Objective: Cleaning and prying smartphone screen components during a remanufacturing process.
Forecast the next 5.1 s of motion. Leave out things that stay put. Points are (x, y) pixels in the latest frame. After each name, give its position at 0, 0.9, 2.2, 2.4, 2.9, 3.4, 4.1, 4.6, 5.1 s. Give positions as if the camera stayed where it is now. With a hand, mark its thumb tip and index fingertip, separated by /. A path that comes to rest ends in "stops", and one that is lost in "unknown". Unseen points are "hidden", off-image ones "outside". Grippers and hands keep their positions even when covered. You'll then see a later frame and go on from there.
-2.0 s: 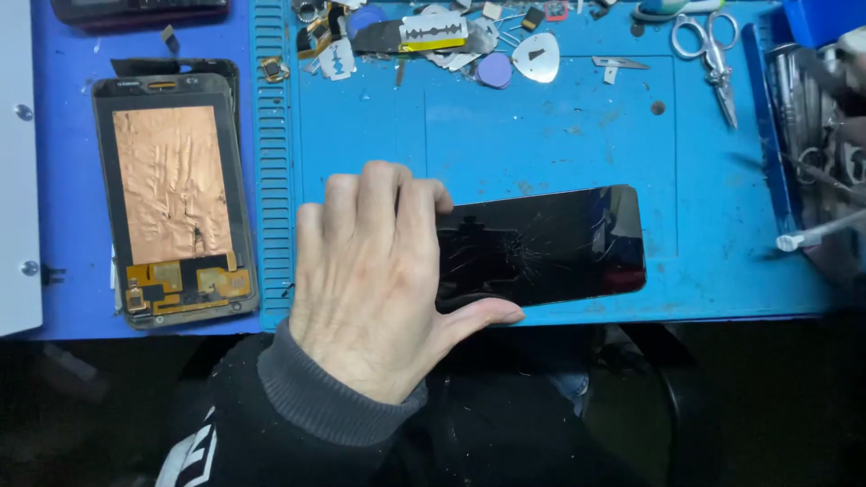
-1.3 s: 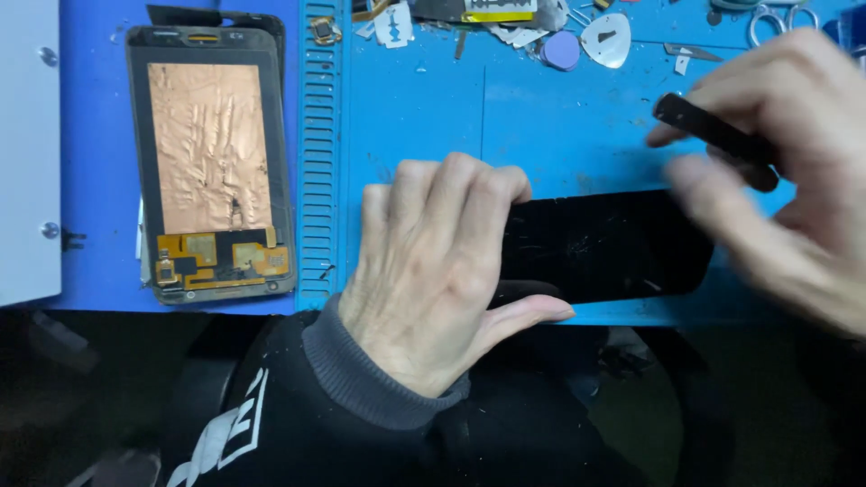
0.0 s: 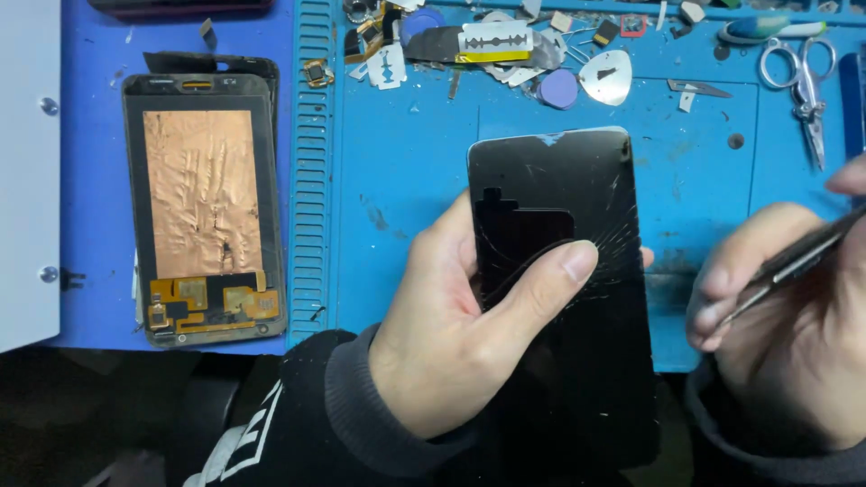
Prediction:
cracked black smartphone screen: (566, 295) (561, 285) (559, 295) (561, 298) (565, 302) (565, 310) (560, 312) (571, 309) (644, 328)
black curved tweezers: (801, 260) (769, 232) (751, 251) (752, 253) (763, 254) (760, 253) (750, 247) (782, 244) (845, 190)
left hand: (585, 265)/(598, 200) (573, 254)/(587, 186) (576, 265)/(592, 194) (579, 269)/(595, 200) (586, 282)/(601, 205) (584, 287)/(601, 208) (569, 286)/(588, 206) (572, 321)/(586, 238) (601, 346)/(609, 234)
right hand: (864, 217)/(825, 174) (766, 245)/(776, 205) (740, 256)/(749, 218) (741, 256)/(754, 224) (737, 257)/(753, 228) (739, 256)/(757, 228) (749, 250)/(760, 216) (810, 252)/(774, 181) (802, 201)/(734, 233)

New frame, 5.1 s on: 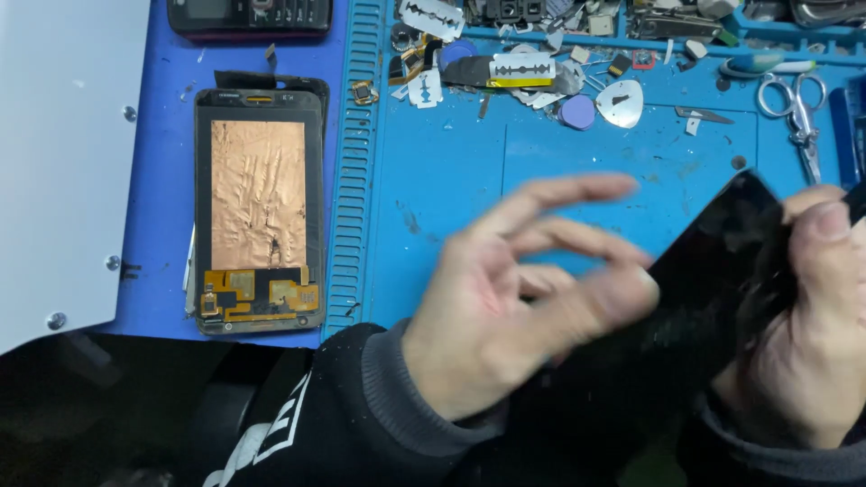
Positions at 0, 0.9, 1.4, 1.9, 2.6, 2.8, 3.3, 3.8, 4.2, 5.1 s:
cracked black smartphone screen: (666, 331) (567, 279) (562, 255) (576, 253) (575, 237) (577, 237) (572, 233) stops
black curved tweezers: (852, 206) (832, 280) (751, 241) (806, 280) (792, 251) (795, 240) (772, 263) (769, 267) (768, 264) (764, 261)
left hand: (632, 331)/(634, 239) (561, 256)/(571, 182) (569, 227)/(569, 210) (595, 255)/(600, 207) (605, 260)/(597, 199) (601, 254)/(600, 194) (597, 251)/(601, 196) (594, 251)/(601, 201) (597, 252)/(602, 209) (602, 261)/(604, 193)
right hand: (813, 215)/(749, 245) (801, 283)/(724, 301) (705, 274)/(660, 292) (804, 269)/(790, 278) (791, 247)/(780, 209) (776, 248)/(794, 208) (769, 262)/(750, 246) (775, 278)/(794, 234) (758, 270)/(785, 237) (757, 271)/(778, 233)

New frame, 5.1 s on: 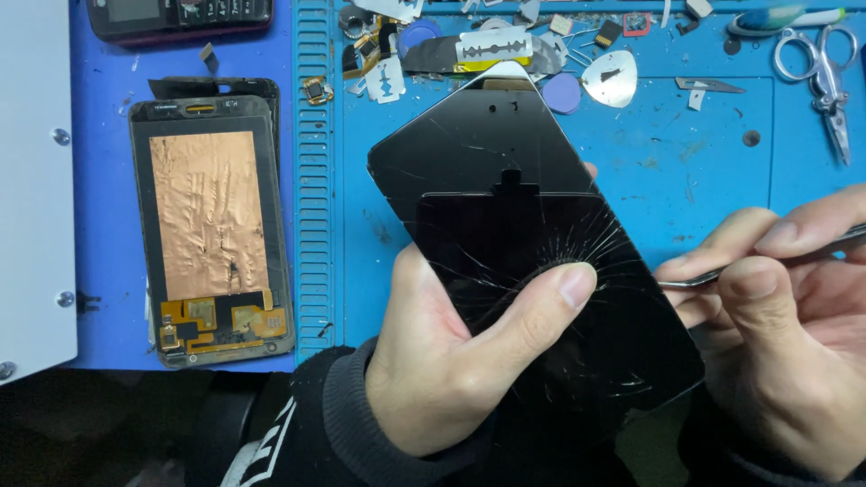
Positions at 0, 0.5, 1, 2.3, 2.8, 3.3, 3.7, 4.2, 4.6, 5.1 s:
cracked black smartphone screen: (539, 254) (540, 263) (566, 289) (596, 342) (600, 345) (590, 339) (595, 346) (592, 358) (668, 297) (699, 233)
black curved tweezers: (771, 260) (766, 267) (767, 264) (793, 257) (793, 256) (787, 246) (806, 221) (795, 320) (845, 304) outside
left hand: (573, 287)/(575, 205) (575, 297)/(581, 211) (595, 342)/(621, 292) (610, 390)/(639, 303) (617, 394)/(622, 334) (607, 385)/(650, 283) (612, 388)/(654, 289) (603, 399)/(643, 342) (626, 381)/(639, 285) (602, 333)/(601, 200)
right hand: (762, 272)/(787, 227) (755, 280)/(776, 238) (753, 271)/(776, 234) (784, 266)/(799, 234) (785, 245)/(733, 230) (776, 244)/(781, 221) (844, 230)/(808, 195) (728, 261)/(700, 185) (752, 227)/(737, 260) (849, 223)/(812, 190)

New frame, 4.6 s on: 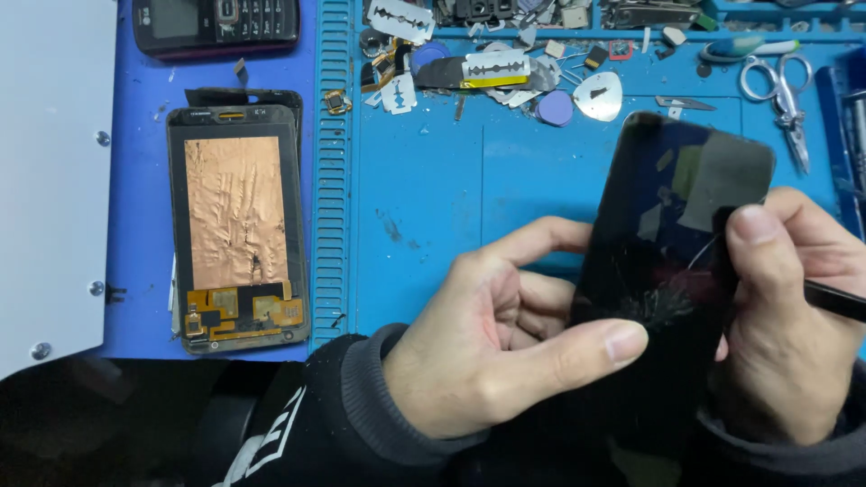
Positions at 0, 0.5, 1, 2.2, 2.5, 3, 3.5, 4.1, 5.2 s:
cracked black smartphone screen: (656, 287) (681, 223) (643, 245) (631, 253) (636, 252) (641, 291) (610, 212) (588, 295) (600, 311)
black curved tweezers: (819, 294) outside outside hidden hidden hidden outside (824, 274) (799, 239)
left hand: (616, 355)/(628, 273) (594, 310)/(593, 193) (542, 283)/(568, 193) (519, 267)/(562, 228) (511, 260)/(556, 228) (513, 262)/(577, 220) (568, 303)/(564, 175) (545, 293)/(519, 332) (565, 308)/(567, 323)
right hand: (734, 225)/(721, 256) (815, 215)/(783, 187) (810, 245)/(776, 231) (815, 258)/(727, 200) (819, 259)/(727, 196) (833, 242)/(786, 286) (798, 252)/(734, 214) (778, 248)/(831, 204) (791, 252)/(797, 210)

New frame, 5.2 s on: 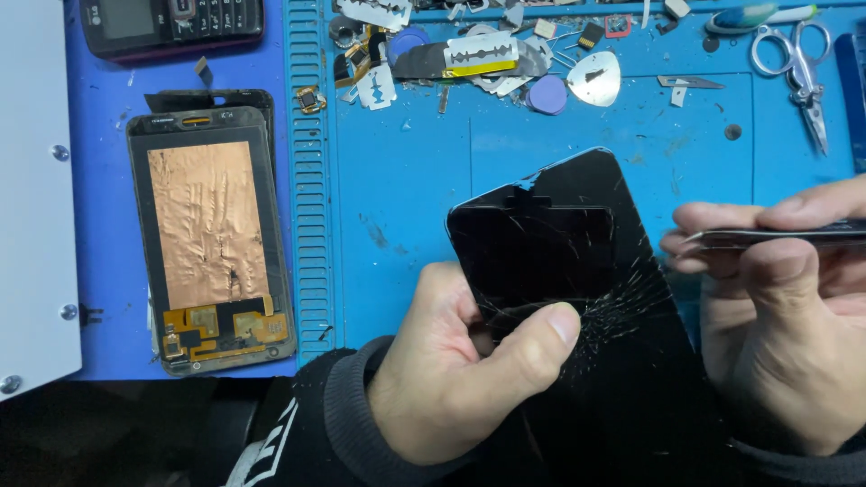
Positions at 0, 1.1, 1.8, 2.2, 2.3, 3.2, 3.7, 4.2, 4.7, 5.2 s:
cracked black smartphone screen: (590, 331) (579, 336) (579, 337) (576, 334) (575, 337) (577, 337) (575, 339) stops
black curved tweezers: (793, 238) (764, 255) (763, 255) (763, 253) (761, 252) (758, 255) (756, 254) (754, 254) (748, 253) (745, 245)
left hand: (554, 329)/(557, 346) (564, 333)/(560, 348) (567, 344)/(554, 366) (569, 350)/(557, 370) (569, 352)/(553, 373) (568, 352)/(565, 364) (569, 356)/(569, 361) (569, 356)/(564, 364) (564, 353)/(561, 365) (565, 346)/(566, 354)
right hand: (785, 253)/(790, 207) (763, 256)/(767, 231) (757, 257)/(765, 228) (750, 245)/(725, 238) (753, 247)/(743, 227) (755, 251)/(758, 230) (750, 252)/(759, 229) (743, 253)/(750, 229) (742, 254)/(752, 229) (725, 243)/(741, 226)

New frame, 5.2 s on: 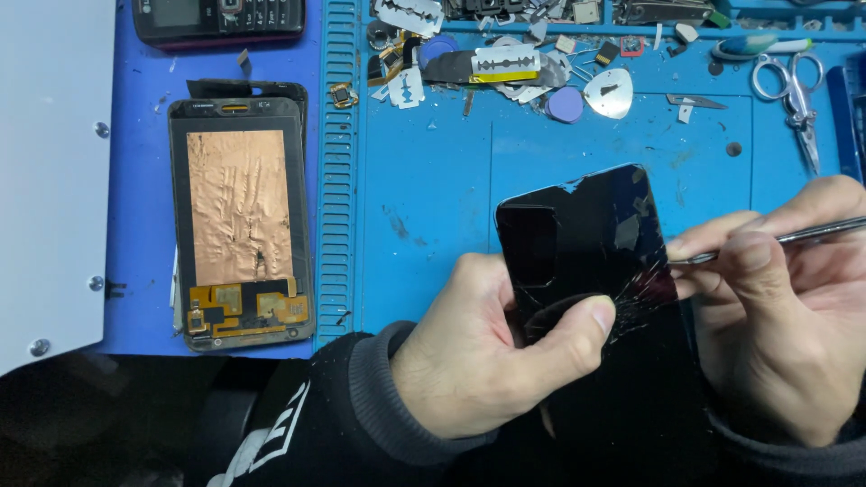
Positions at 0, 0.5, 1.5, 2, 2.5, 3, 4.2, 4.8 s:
cracked black smartphone screen: (601, 319) (634, 376) (648, 433) (558, 353) (596, 295) (606, 346) (679, 370) (684, 351)
black curved tweezers: (771, 241) (818, 242) (735, 363) (696, 343) (808, 365) (746, 476) (741, 347) outside
left hand: (596, 326)/(597, 334) (593, 313)/(620, 283) (544, 325)/(498, 388) (560, 325)/(564, 252) (592, 307)/(574, 228) (367, 330)/(485, 225) (441, 444)/(383, 385) (642, 391)/(684, 243)
right hand: (752, 238)/(767, 222) (776, 236)/(782, 223) (604, 469)/(738, 317) (548, 369)/(711, 272) (678, 314)/outside (570, 380)/outside (695, 387)/(747, 261) outside

